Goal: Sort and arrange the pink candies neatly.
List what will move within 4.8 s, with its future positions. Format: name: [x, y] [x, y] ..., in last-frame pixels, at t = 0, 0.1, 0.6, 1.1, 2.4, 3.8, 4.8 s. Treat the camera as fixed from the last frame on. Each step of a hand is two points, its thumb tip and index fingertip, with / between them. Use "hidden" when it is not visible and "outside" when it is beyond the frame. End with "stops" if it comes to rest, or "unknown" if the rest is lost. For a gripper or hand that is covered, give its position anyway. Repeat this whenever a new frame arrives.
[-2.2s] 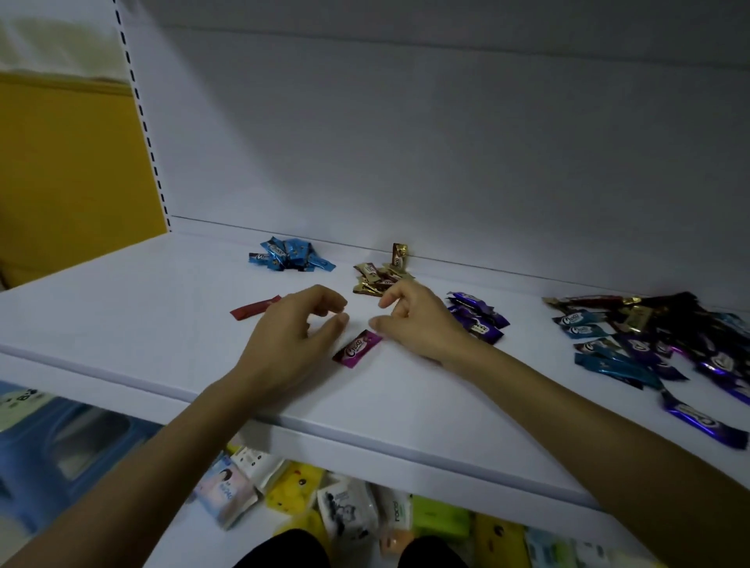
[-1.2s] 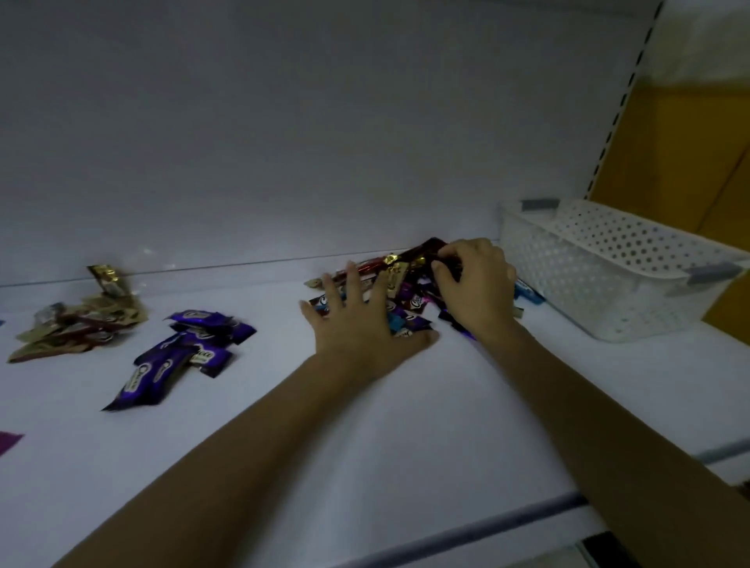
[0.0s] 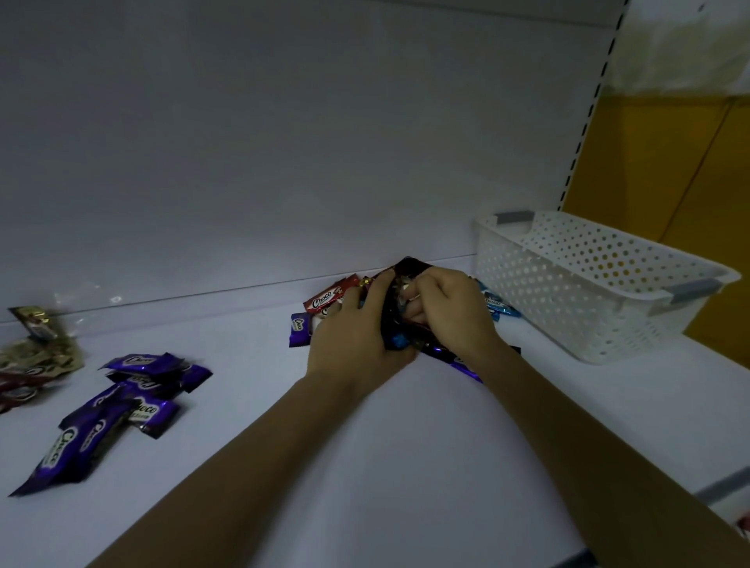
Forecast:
handful of mostly purple candies: [393, 326] [392, 326] [358, 319] [322, 286] outside outside outside
purple candy: hidden hidden hidden [349, 264] outside outside [107, 359]
purple candy: hidden hidden hidden [325, 312] outside outside outside
left hand: [423, 342]/[391, 266] [414, 335]/[390, 276] [368, 296]/[364, 290] [330, 255]/[331, 266] outside outside outside
right hand: [423, 279]/[412, 297] [425, 277]/[410, 294] [418, 265]/[420, 289] [382, 285]/[385, 260] outside outside [111, 324]/[106, 331]

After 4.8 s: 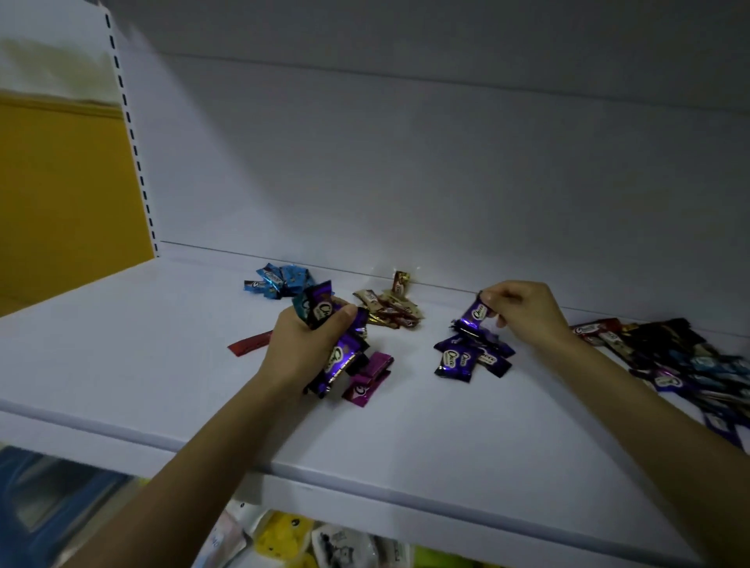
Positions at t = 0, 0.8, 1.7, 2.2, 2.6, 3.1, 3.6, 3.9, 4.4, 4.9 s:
handful of mostly purple candies: [334, 337] [434, 319] [428, 317] [446, 316] [427, 314] [433, 311] [442, 325] [458, 331] [445, 331] [452, 330]
purple candy: [336, 363] [436, 345] [445, 329] hidden hidden hidden hidden hidden hidden hidden
purple candy: hidden hidden hidden [475, 307] [498, 314] [485, 330] hidden hidden hidden hidden
purple candy: hidden hidden hidden [452, 301] [456, 304] [455, 304] [522, 311] hidden hidden hidden
purple candy: hidden hidden hidden hidden [412, 287] [412, 291] [429, 301] [454, 306] [511, 310] hidden
left hand: [349, 303]/[351, 308] [461, 296]/[460, 299] [442, 282]/[448, 302] [477, 312]/[481, 312] [448, 304]/[448, 303] [449, 302]/[451, 307] [462, 321]/[460, 311] [485, 335]/[489, 329] [471, 322]/[467, 318] [481, 322]/[471, 294]
right hand: [484, 296]/[479, 299] [496, 294]/[492, 299] [439, 320]/[452, 296] [469, 308]/[475, 301] [509, 300]/[509, 304] [497, 316]/[503, 336] [515, 310]/[521, 315] [510, 288]/[485, 303] [512, 312]/[510, 303] [478, 305]/[468, 320]

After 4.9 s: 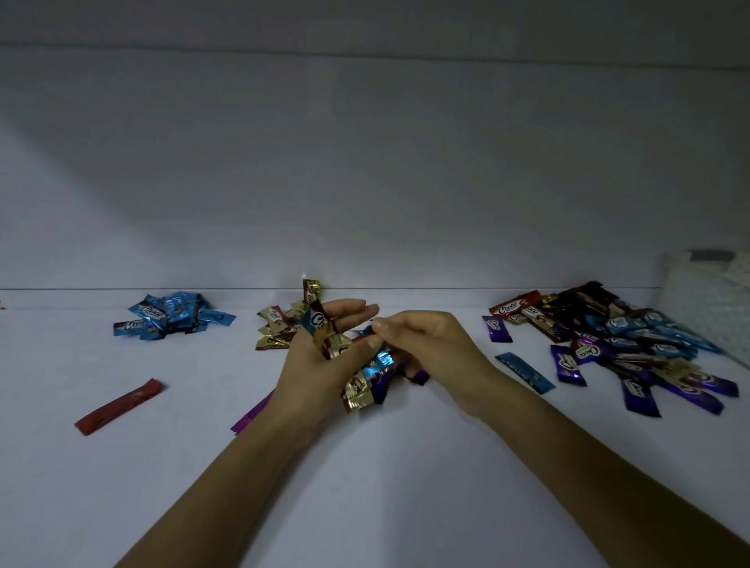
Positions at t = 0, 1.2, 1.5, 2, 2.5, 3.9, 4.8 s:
handful of mostly purple candies: [348, 354] [197, 363] [183, 355] [178, 356] [177, 355] [153, 355] [164, 354]
gold candy: [366, 335] [297, 283] hidden hidden hidden hidden hidden
blue candy: [379, 364] [232, 367] [219, 356] [208, 342] [213, 324] [146, 310] hidden
left hand: [378, 339]/[366, 306] [226, 341]/[223, 336] [214, 330]/[212, 327] [197, 326]/[202, 300] [210, 326]/[213, 326] [138, 340]/[167, 337] [157, 317]/[171, 326]
right hand: [373, 318]/[367, 336] [300, 273]/[298, 275] [236, 299]/[257, 315] [208, 346]/[204, 337] [232, 306]/[227, 303] [188, 319]/[216, 331] [205, 273]/[205, 277]

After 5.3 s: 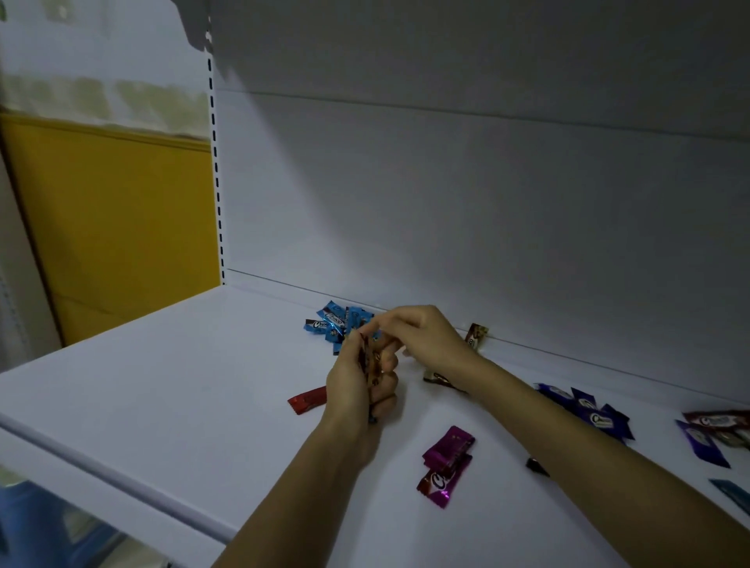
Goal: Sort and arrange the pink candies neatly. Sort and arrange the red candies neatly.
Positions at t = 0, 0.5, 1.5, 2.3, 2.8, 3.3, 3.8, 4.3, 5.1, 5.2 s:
pile of mixed candies: [724, 430] [724, 430] [724, 430] [724, 430] [724, 430] [724, 430] [724, 430] outside outside outside
handful of mostly purple candies: [369, 363] [403, 392] hidden hidden hidden hidden hidden hidden hidden hidden
gold candy: [369, 355] [412, 347] [445, 347] [471, 353] hidden hidden hidden hidden hidden hidden
blue candy: hidden hidden hidden [405, 392] [392, 306] [379, 331] hidden hidden hidden hidden
left hand: [358, 331]/[394, 333] [406, 328]/[435, 355] [428, 369]/[439, 361] [388, 328]/[395, 308] [426, 368]/[418, 333] [430, 352]/[414, 330] outside/[727, 438] outside outside outside
right hand: [379, 318]/[365, 327] [410, 345]/[413, 350] [454, 337]/[456, 335] [396, 394]/[403, 389] [393, 307]/[394, 306] [454, 354]/[456, 333] outside outside outside outside

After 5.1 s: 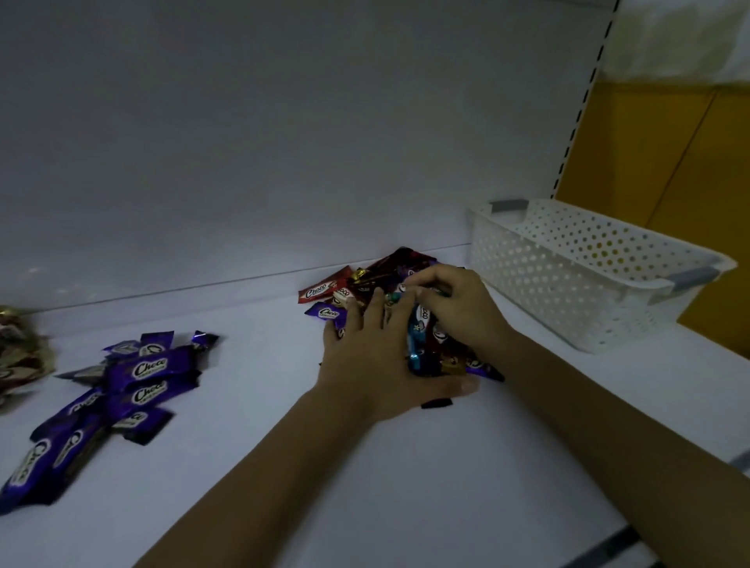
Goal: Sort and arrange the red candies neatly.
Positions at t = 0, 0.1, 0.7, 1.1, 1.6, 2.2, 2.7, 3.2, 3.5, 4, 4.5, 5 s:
pile of mixed candies: [404, 299] [403, 298] [394, 296] [399, 300] [382, 279] stops
handful of assorted candies: hidden hidden [410, 336] [381, 314] [304, 299] outside hidden hidden hidden hidden hidden hidden
blue candy: hidden hidden hidden hidden [346, 293] outside outside outside hidden hidden hidden hidden
pink candy: hidden hidden hidden hidden [321, 285] outside outside hidden hidden outside outside outside
blue candy: hidden hidden hidden hidden [251, 269] outside hidden hidden hidden hidden hidden hidden
left hand: [468, 381]/[413, 283] [465, 376]/[407, 278] [441, 356]/[411, 290] [393, 309]/[382, 285] [315, 284]/[320, 294] outside unknown
right hand: [415, 286]/[406, 282] [413, 289]/[392, 283] [415, 290]/[401, 293] [425, 274]/[419, 281] [423, 282]/[422, 284] outside outside outside unknown

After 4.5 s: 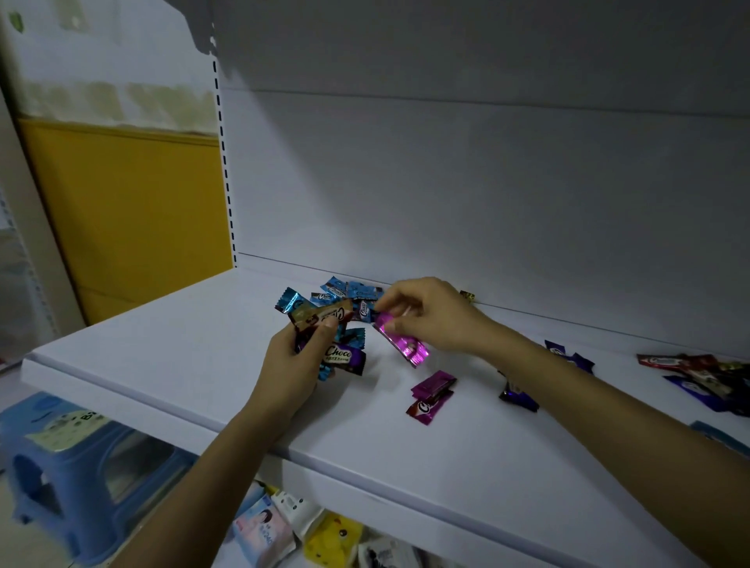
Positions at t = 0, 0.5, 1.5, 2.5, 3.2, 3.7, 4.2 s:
handful of assorted candies: [326, 334] [341, 343] [343, 344] [342, 346] [333, 345] [335, 353] [342, 357]
pink candy: [402, 340] [413, 380] stops
gold candy: [322, 315] [340, 322] [456, 315] hidden hidden hidden [442, 323]
blue candy: [291, 302] [311, 305] [320, 308] [361, 285] hidden hidden hidden
blue candy: hidden hidden hidden [352, 321] [361, 278] [353, 284] [343, 290]
gold candy: hidden hidden [330, 328] [321, 323] [304, 322] [320, 324] [462, 316]
left hand: [329, 313]/[334, 310] [350, 326]/[353, 321] [355, 331]/[354, 331] [349, 326]/[352, 335] [336, 318]/[337, 323] [348, 328]/[344, 322] [349, 331]/[345, 336]
right hand: [382, 326]/[371, 306] [383, 315]/[377, 322] [455, 306]/[459, 315] [374, 273]/[374, 282] [373, 280]/[369, 283] [312, 309]/[309, 309] [460, 297]/[460, 294]

